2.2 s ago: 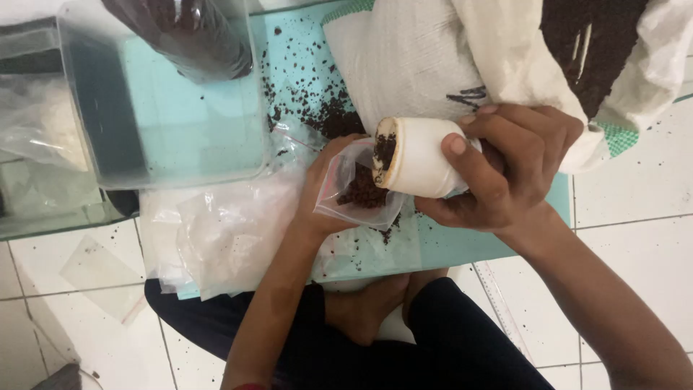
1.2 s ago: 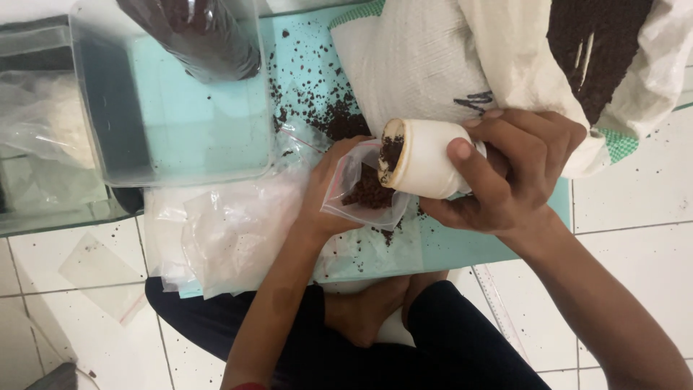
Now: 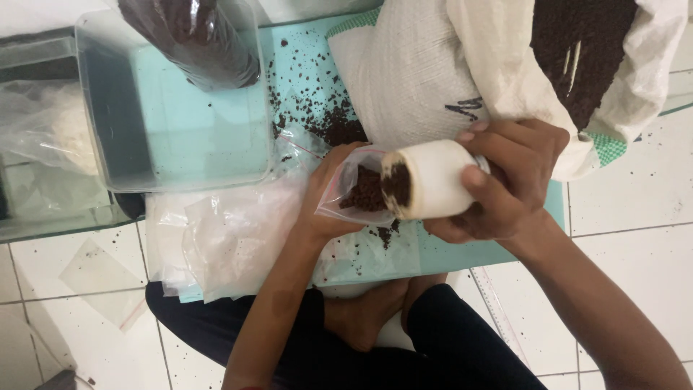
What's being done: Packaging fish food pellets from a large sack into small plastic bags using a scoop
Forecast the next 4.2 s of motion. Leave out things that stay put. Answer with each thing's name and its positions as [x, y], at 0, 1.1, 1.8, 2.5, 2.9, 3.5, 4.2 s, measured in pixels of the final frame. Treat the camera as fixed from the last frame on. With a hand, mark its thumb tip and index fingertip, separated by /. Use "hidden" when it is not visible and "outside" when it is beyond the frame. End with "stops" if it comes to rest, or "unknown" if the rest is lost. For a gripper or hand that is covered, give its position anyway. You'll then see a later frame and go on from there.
right hand: [434, 212]/[469, 168] [429, 214]/[441, 159] [437, 223]/[457, 161] [434, 211]/[450, 157] [429, 214]/[447, 157] [427, 210]/[445, 161] [430, 212]/[448, 157]

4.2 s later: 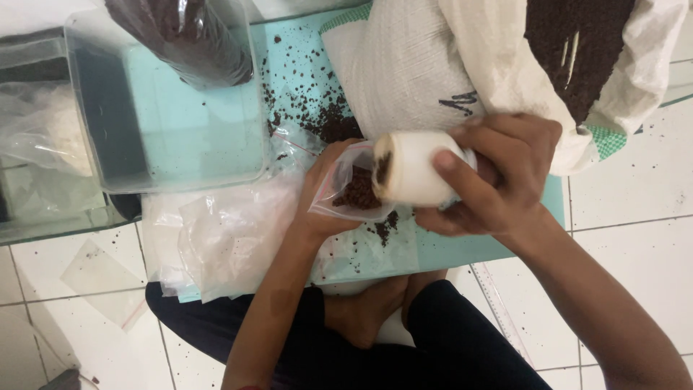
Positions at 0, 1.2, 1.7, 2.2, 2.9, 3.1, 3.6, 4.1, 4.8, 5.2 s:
left hand: [384, 200]/[372, 151] [390, 191]/[374, 179] [388, 193]/[378, 176] [389, 196]/[380, 152] [391, 195]/[377, 150] [387, 199]/[377, 155] [388, 197]/[378, 152] [388, 199]/[375, 147] [390, 189]/[379, 172] [389, 192]/[378, 178]
right hand: [424, 210]/[442, 153] [413, 204]/[432, 154] [412, 204]/[449, 159] [415, 200]/[452, 155] [416, 205]/[436, 149] [413, 207]/[432, 151] [415, 195]/[455, 155] [414, 202]/[444, 155] stops

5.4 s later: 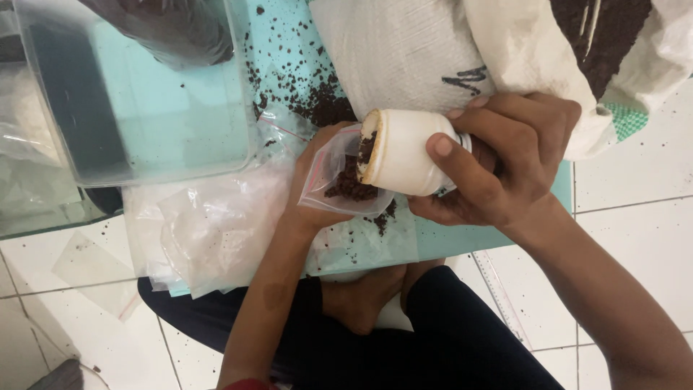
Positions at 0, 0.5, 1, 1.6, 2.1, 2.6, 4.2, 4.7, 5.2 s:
left hand: [385, 184]/[370, 164] [385, 182]/[372, 162] [388, 181]/[377, 156] [382, 180]/[363, 168] [384, 181]/[367, 166] [387, 169]/[379, 155] [362, 153]/[358, 136] [385, 182]/[372, 156] [411, 139]/[411, 137]
right hand: [414, 198]/[438, 138] [412, 195]/[436, 138] [415, 201]/[435, 142] [409, 190]/[476, 150] [411, 196]/[451, 138] [418, 200]/[440, 136] [416, 195]/[444, 138] [415, 194]/[449, 137] [414, 191]/[446, 130]

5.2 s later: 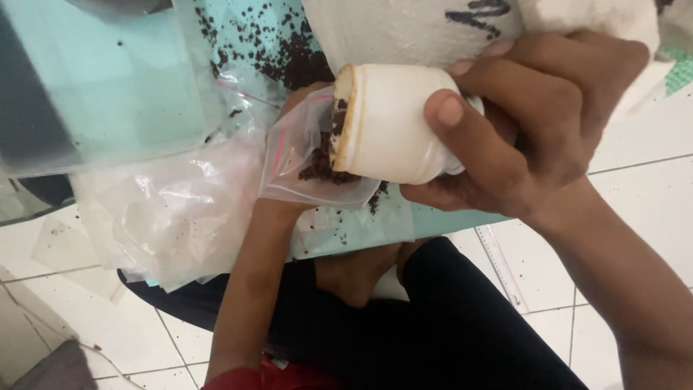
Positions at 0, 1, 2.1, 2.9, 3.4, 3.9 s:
white plastic bottle scoop: [404, 124] [410, 129] [423, 145] [421, 149] [428, 147] [422, 158]
left hand: [401, 107]/[400, 105] [349, 121]/[346, 99] [370, 169]/[354, 100] [375, 162]/[366, 122] [368, 170]/[352, 113] [370, 167]/[359, 116]
right hand: [405, 183]/[447, 98] [415, 204]/[453, 130] [424, 215]/[461, 135] [426, 222]/[449, 132] [434, 208]/[466, 140] [426, 212]/[450, 133]

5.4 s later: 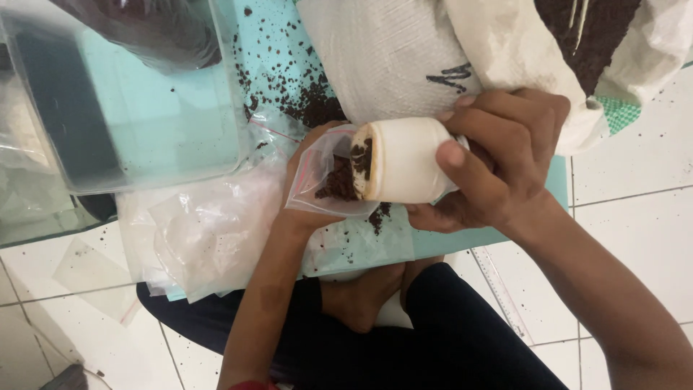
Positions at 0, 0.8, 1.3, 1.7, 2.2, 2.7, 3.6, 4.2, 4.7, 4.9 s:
white plastic bottle scoop: [410, 160] [410, 151] [407, 153] [410, 154] [409, 153] [406, 153] [400, 152] stops
left hand: [376, 184]/[370, 148] [374, 181]/[371, 145] [377, 183]/[369, 146] [378, 186]/[367, 133] [376, 181]/[368, 138] [379, 183]/[368, 132] stops
right hand: [412, 202]/[438, 139] [417, 200]/[446, 152] [406, 192]/[431, 144] [409, 189]/[462, 150] [411, 196]/[436, 145] [410, 199]/[432, 141] [400, 199]/[423, 147] [401, 197]/[428, 137] [399, 198]/[442, 147] [399, 200]/[436, 146]

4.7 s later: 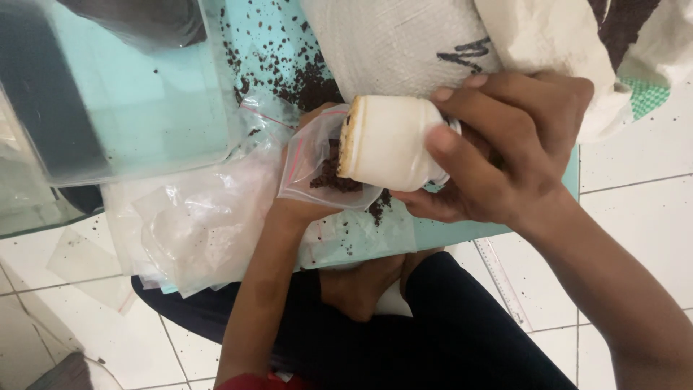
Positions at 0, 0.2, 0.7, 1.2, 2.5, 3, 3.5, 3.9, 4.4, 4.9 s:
left hand: [378, 172]/[363, 118] [377, 173]/[361, 118] [378, 171]/[366, 121] [377, 170]/[363, 119] [378, 171]/[361, 118] [376, 172]/[360, 120] [374, 165]/[353, 127] [361, 153]/[348, 112] [344, 111]/[362, 121] [340, 116]/[367, 120]
right hand: [400, 193]/[450, 137] [400, 195]/[443, 136] [401, 188]/[437, 141] [412, 193]/[451, 144] [404, 198]/[430, 128] stops

